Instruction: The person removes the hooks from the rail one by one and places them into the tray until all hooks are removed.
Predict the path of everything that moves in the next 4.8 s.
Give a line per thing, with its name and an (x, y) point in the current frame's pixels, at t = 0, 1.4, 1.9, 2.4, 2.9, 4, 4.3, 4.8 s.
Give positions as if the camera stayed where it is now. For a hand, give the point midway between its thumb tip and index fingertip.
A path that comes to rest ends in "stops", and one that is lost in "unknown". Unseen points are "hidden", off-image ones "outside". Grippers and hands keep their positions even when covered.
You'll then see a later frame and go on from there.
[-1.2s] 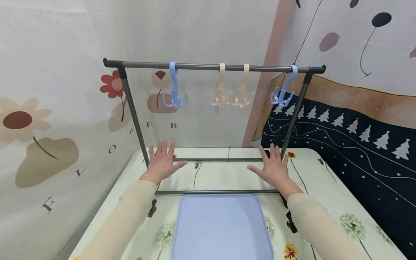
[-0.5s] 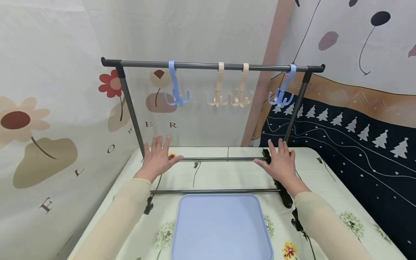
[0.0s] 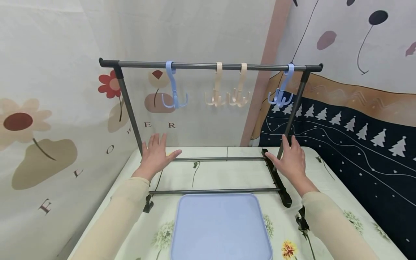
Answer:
right hand: (271, 144) (276, 148) stops

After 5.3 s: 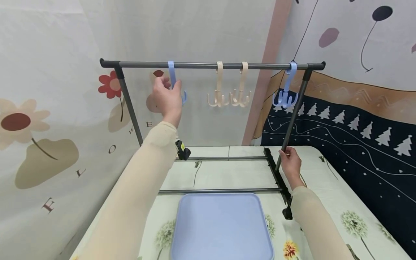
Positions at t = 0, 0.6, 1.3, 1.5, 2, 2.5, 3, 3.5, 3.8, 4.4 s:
blue plastic multi-prong hook: (174, 81) (173, 83) (174, 82) (174, 77) (173, 71) (179, 88) (194, 122) (212, 150) (222, 164) (234, 183)
left hand: (168, 79) (169, 80) (170, 79) (169, 75) (168, 67) (174, 82) (191, 117) (209, 147) (219, 161) (231, 179)

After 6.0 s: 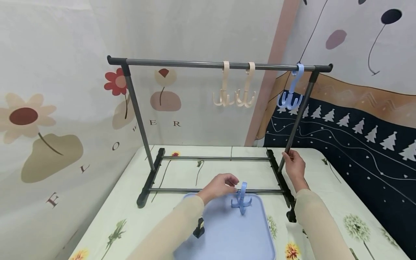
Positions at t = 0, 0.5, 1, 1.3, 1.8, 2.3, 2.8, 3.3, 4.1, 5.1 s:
beige plastic multi-prong hook: (225, 87) (225, 87) (225, 87) (225, 87) (225, 87) (225, 87) (225, 87) (226, 82) (228, 82) (221, 69)
left hand: (232, 188) (227, 170) (217, 146) (211, 132) (207, 110) (214, 90) (219, 79) (219, 79) (223, 82) (215, 71)

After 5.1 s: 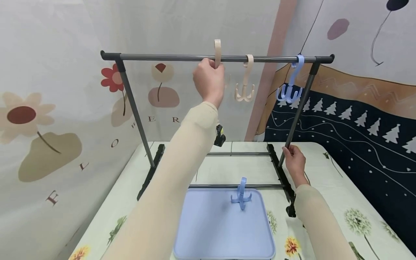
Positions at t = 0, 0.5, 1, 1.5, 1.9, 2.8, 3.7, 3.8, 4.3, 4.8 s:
beige plastic multi-prong hook: (218, 62) (216, 71) (211, 91) (210, 119) (208, 136) (210, 159) (211, 184) (211, 186) (212, 192) (212, 194)
left hand: (212, 65) (212, 70) (207, 88) (205, 117) (204, 133) (205, 156) (206, 180) (206, 181) (207, 186) (206, 189)

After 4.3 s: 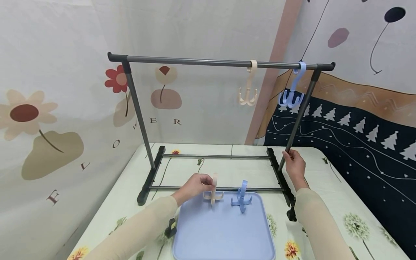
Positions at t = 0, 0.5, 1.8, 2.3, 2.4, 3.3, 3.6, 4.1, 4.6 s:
left hand: (208, 188) (207, 191) (176, 149) (155, 133) (151, 130) (133, 125) (136, 126) stops
right hand: (281, 152) (281, 151) (280, 153) (287, 147) (288, 146) (304, 120) (307, 100) (294, 85) (289, 83)

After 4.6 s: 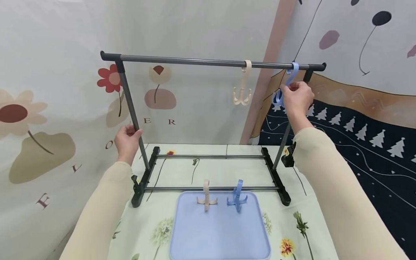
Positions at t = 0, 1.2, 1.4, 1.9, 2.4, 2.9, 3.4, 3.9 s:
blue plastic multi-prong hook: (287, 86) (291, 73) (289, 74) (282, 88) (266, 109) (250, 126) (237, 143) (223, 170)
right hand: (282, 83) (287, 69) (285, 71) (277, 84) (259, 106) (244, 123) (230, 141) (215, 169)

